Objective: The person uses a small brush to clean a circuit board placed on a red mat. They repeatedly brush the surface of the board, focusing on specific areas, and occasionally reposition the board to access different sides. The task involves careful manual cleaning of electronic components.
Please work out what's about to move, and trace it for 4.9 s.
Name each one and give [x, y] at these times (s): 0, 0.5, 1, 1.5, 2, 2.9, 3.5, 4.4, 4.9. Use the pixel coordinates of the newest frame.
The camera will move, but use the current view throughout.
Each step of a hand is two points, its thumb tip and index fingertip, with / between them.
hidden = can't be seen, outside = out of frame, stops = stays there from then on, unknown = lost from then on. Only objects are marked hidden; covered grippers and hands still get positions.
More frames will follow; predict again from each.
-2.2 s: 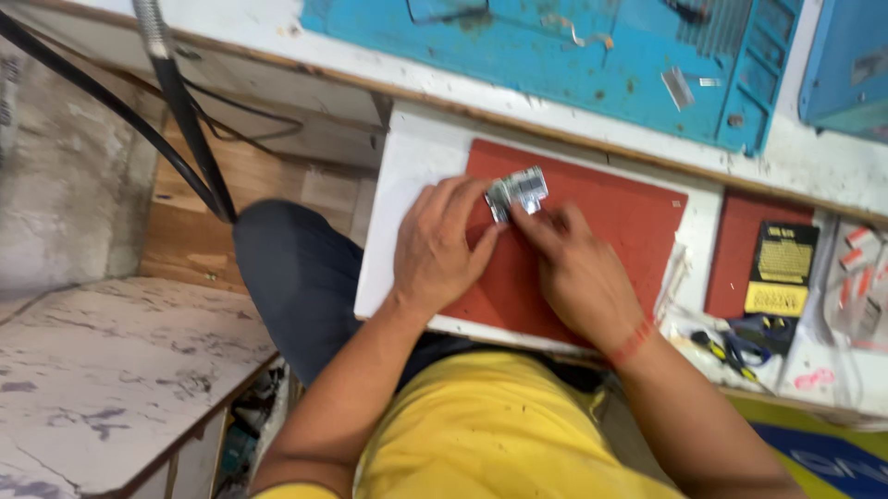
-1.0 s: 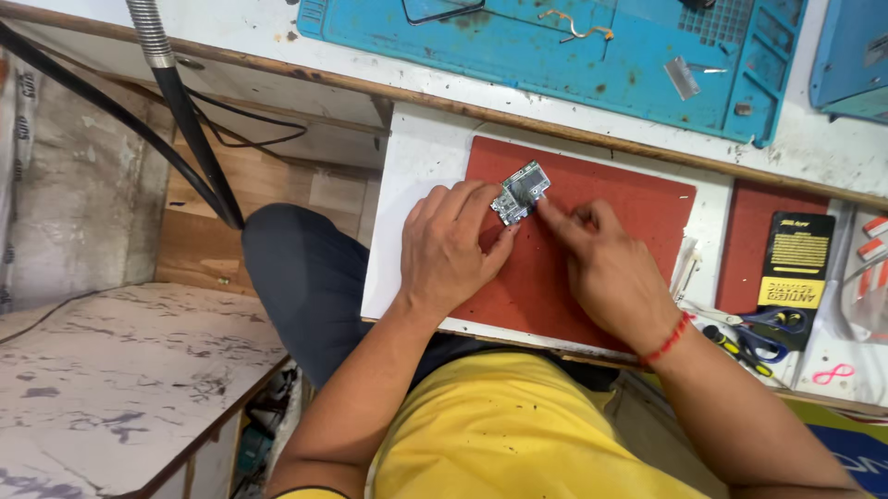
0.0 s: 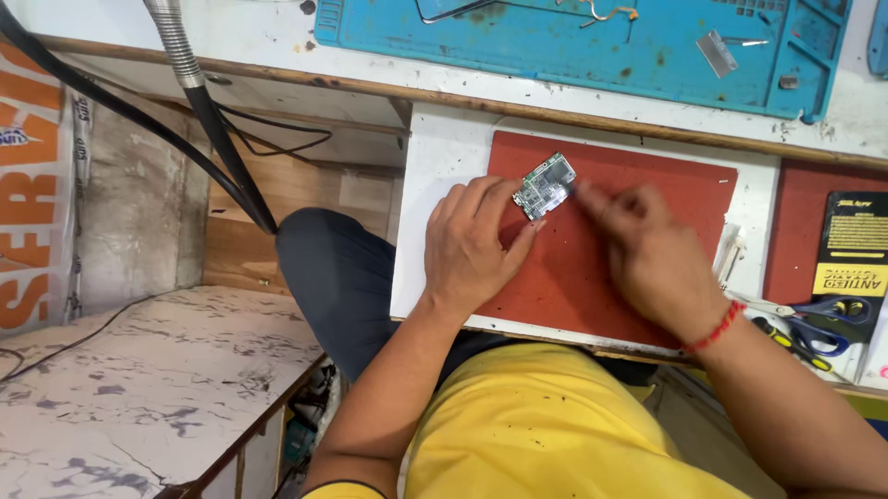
purple and teal toothbrush: [570, 186] [567, 174] [558, 165] [536, 203] [537, 213] [507, 205] [528, 234] [527, 224] [538, 233]
left hand: [533, 220]/[514, 178] [532, 227]/[517, 185] [532, 226]/[515, 183] [530, 226]/[513, 180] [528, 228]/[513, 180] [516, 231]/[537, 237] [504, 289]/[511, 245] [496, 288]/[509, 236] [499, 289]/[512, 237]
right hand: [609, 243]/[568, 197] [611, 242]/[566, 192] [598, 224]/[562, 178] [595, 229]/[550, 189] [589, 256]/[545, 214] [548, 262]/[549, 234] [580, 222]/[583, 170] [565, 221]/[574, 179] [564, 214]/[572, 175]

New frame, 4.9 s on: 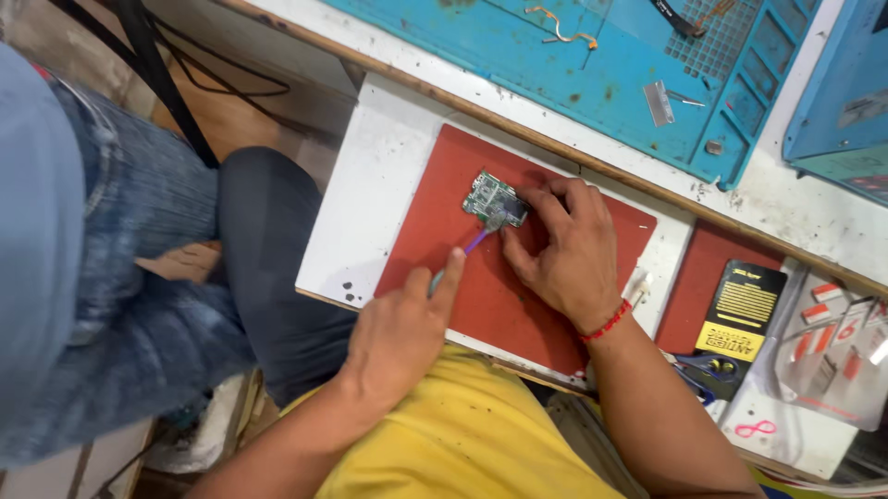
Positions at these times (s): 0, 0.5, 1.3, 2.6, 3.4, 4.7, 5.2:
small green circuit board: [495, 201] [492, 201] [488, 196] [490, 199] [482, 193] [470, 196] [474, 212]
purple and teal toothbrush: [480, 237] [476, 235] [487, 235] [462, 218] [462, 196] [474, 223] [531, 218]
left hand: [430, 287]/[454, 236] [437, 290]/[456, 241] [441, 286]/[462, 234] [409, 272]/[435, 220] [415, 282]/[431, 228] [442, 271]/[468, 256] [466, 236]/[462, 164]
right hand: [509, 222]/[523, 184] [516, 226]/[521, 189] [513, 220]/[523, 190] [517, 218]/[514, 181] [508, 226]/[503, 194] [467, 268]/[458, 249] [539, 268]/[540, 220]

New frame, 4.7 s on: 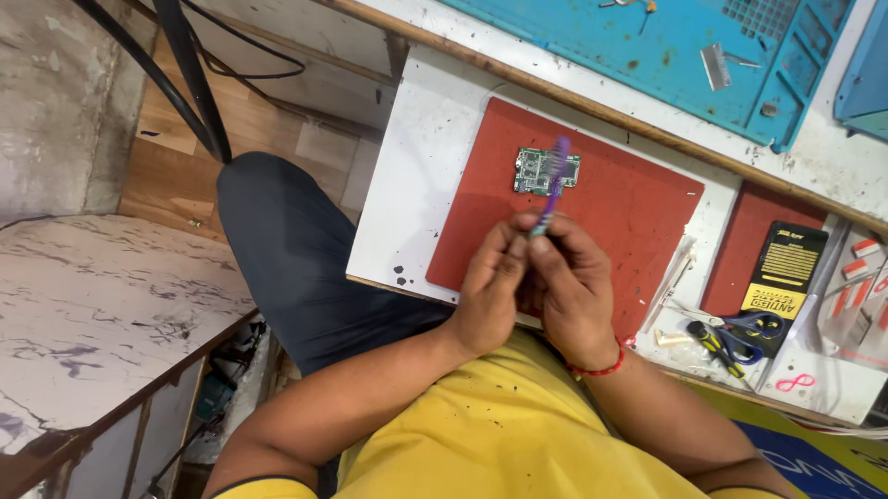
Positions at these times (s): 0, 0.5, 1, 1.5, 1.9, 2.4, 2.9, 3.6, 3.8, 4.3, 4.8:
small green circuit board: [545, 171] [549, 186] [548, 182] [551, 183] [548, 190] [548, 187] [550, 189] [544, 190] [544, 193] [551, 184] [549, 176]
purple and teal toothbrush: [552, 197] [599, 190] [583, 180] [564, 187] [584, 182] [561, 184] [539, 209] [557, 172] [553, 172] [561, 194] [580, 171]
left hand: [526, 245]/[547, 229] [544, 210]/[548, 138] [536, 221]/[537, 146] [537, 220]/[539, 162] [539, 225]/[541, 163] [533, 219]/[539, 161] [528, 222]/[537, 159] [529, 227]/[535, 152] [530, 226]/[536, 155] [534, 213]/[539, 163] [539, 212]/[536, 167]
right hand: [544, 241]/[532, 223] [607, 238]/[610, 191] [606, 249]/[589, 185] [589, 255]/[565, 198] [604, 248]/[589, 186] [590, 257]/[567, 194] [584, 276]/[549, 221] [608, 219]/[569, 171] [601, 221]/[565, 173] [599, 256]/[573, 197] [605, 245]/[588, 180]

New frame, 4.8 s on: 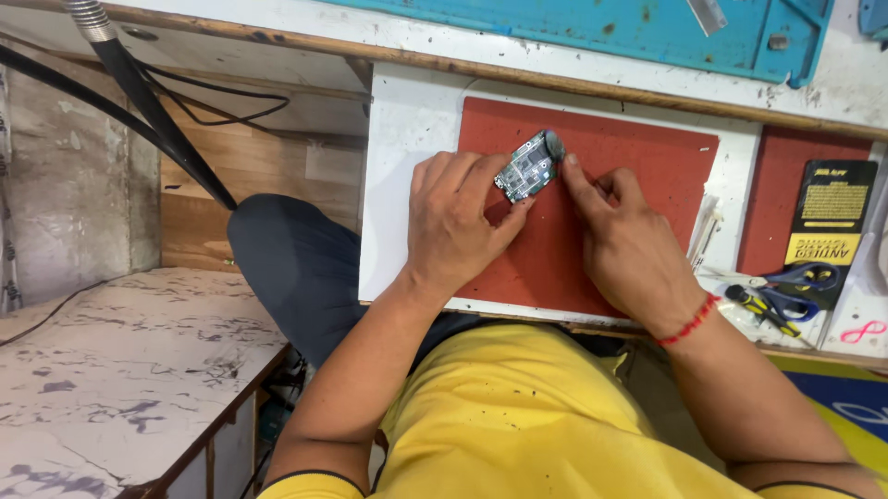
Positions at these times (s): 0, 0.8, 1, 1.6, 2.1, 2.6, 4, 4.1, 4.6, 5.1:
small green circuit board: [527, 168] [526, 170] [525, 171] [523, 169] [519, 163] [521, 161] [518, 165] [519, 164] [519, 150] [519, 162]
purple and teal toothbrush: [561, 155] [554, 162] [553, 172] [559, 148] [546, 142] [512, 185] [542, 159] [537, 179] [543, 147] [524, 181]
left hand: [523, 206]/[508, 163] [520, 213]/[509, 161] [517, 207]/[504, 159] [517, 205]/[502, 152] [513, 204]/[500, 152] [513, 204]/[501, 147] [513, 207]/[500, 151] [511, 202]/[498, 148] [512, 223]/[502, 179] [509, 203]/[492, 152]
right hand: [601, 225]/[570, 163] [603, 218]/[563, 162] [593, 225]/[561, 172] [599, 198]/[568, 146] [592, 199]/[558, 144] [576, 230]/[521, 186] [591, 208]/[550, 160] [590, 235]/[547, 182] [591, 202]/[552, 149] [584, 231]/[531, 179]

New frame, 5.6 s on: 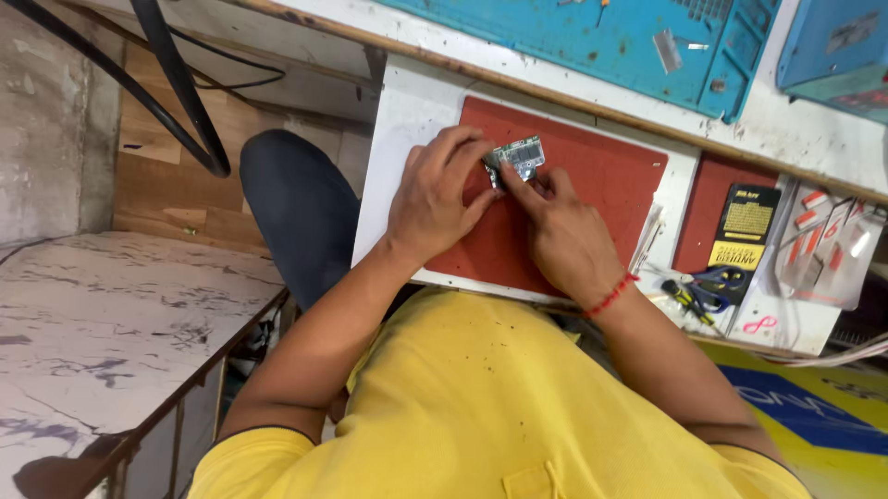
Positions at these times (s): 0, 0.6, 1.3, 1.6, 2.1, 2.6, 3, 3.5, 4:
purple and teal toothbrush: [499, 165] [512, 179] [509, 155] [531, 150] [522, 164] [516, 180] [511, 184] [502, 186] [505, 175]
left hand: [491, 207]/[486, 154] [498, 189]/[495, 143] [503, 192]/[500, 150] [506, 188]/[499, 146] [502, 192]/[495, 147] [504, 210]/[498, 159] [502, 201]/[501, 157] [501, 201]/[502, 157] [501, 187]/[501, 140]
right hand: [549, 221]/[514, 175] [560, 230]/[524, 183] [551, 214]/[520, 164] [570, 195]/[540, 156] [564, 209]/[533, 165] [555, 221]/[525, 174] [564, 216]/[529, 170] [561, 224]/[521, 177] [553, 221]/[514, 177]

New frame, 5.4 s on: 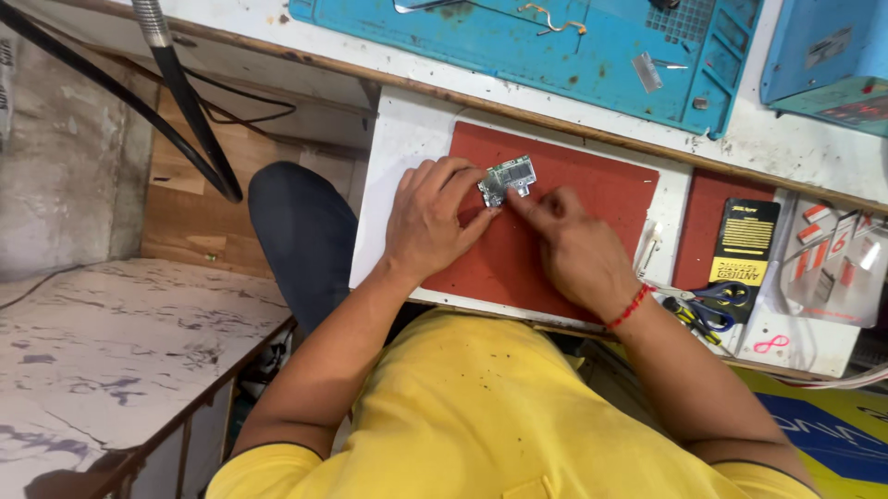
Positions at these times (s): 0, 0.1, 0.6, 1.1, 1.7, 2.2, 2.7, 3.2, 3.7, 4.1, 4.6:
purple and teal toothbrush: [505, 190] [514, 182] [529, 187] [529, 183] [529, 180] [538, 180] [526, 174] [499, 188] [503, 200] [526, 196] [490, 185]
left hand: [488, 218]/[481, 179] [490, 216]/[480, 175] [490, 222]/[484, 178] [493, 215]/[483, 172] [492, 218]/[484, 176] [490, 218]/[483, 178] [487, 218]/[481, 168] [487, 216]/[481, 166] [487, 213]/[482, 173] [486, 210]/[483, 175] [504, 225]/[501, 194]
right hand: [551, 234]/[512, 194] [556, 221]/[524, 183] [563, 232]/[534, 189] [561, 232]/[533, 181] [562, 229]/[536, 183] [571, 226]/[549, 183] [566, 213]/[538, 172] [555, 227]/[509, 192] [559, 229]/[516, 199] [556, 237]/[532, 196] [511, 222]/[513, 189]

